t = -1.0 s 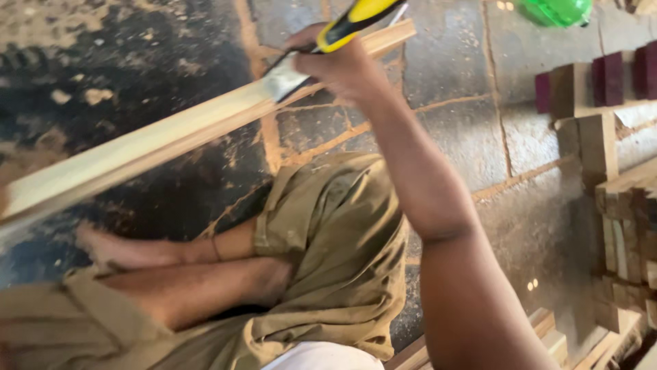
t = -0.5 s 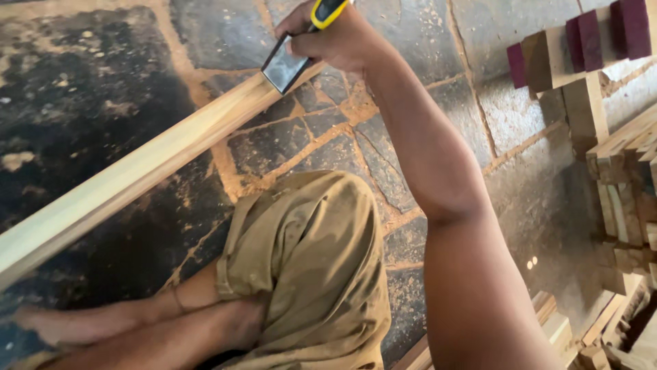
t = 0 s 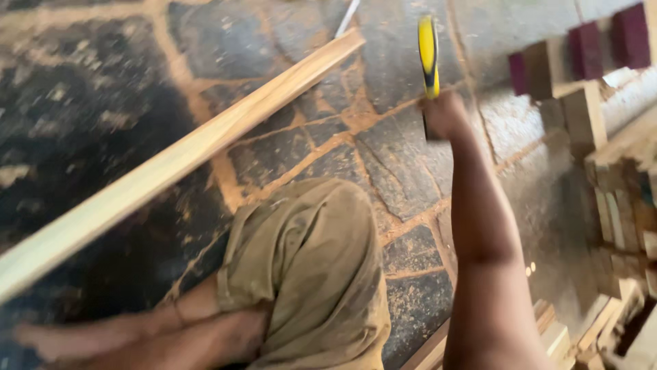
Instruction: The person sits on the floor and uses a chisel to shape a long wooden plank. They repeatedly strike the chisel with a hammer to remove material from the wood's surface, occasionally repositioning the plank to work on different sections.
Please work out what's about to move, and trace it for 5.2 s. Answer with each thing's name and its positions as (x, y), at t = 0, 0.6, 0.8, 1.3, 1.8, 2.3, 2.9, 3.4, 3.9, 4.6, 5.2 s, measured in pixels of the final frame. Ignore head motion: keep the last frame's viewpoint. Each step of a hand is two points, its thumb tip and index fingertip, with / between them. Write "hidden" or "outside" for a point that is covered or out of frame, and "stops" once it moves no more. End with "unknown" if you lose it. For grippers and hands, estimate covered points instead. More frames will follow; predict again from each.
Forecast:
long wooden plank: (139, 187) (139, 187) (89, 197) (74, 199) outside outside outside outside outside outside outside
chisel with yellow and black handle: (430, 78) (409, 181) (383, 170) hidden hidden hidden hidden hidden hidden hidden hidden
right hand: (427, 101)/(431, 107) (348, 123)/(348, 115) (370, 72)/(378, 58) (200, 186)/(197, 160) (84, 213)/(47, 173) (90, 235)/(89, 197) (111, 201)/(100, 175) outside (86, 197)/(79, 185) (203, 180)/(191, 166) outside

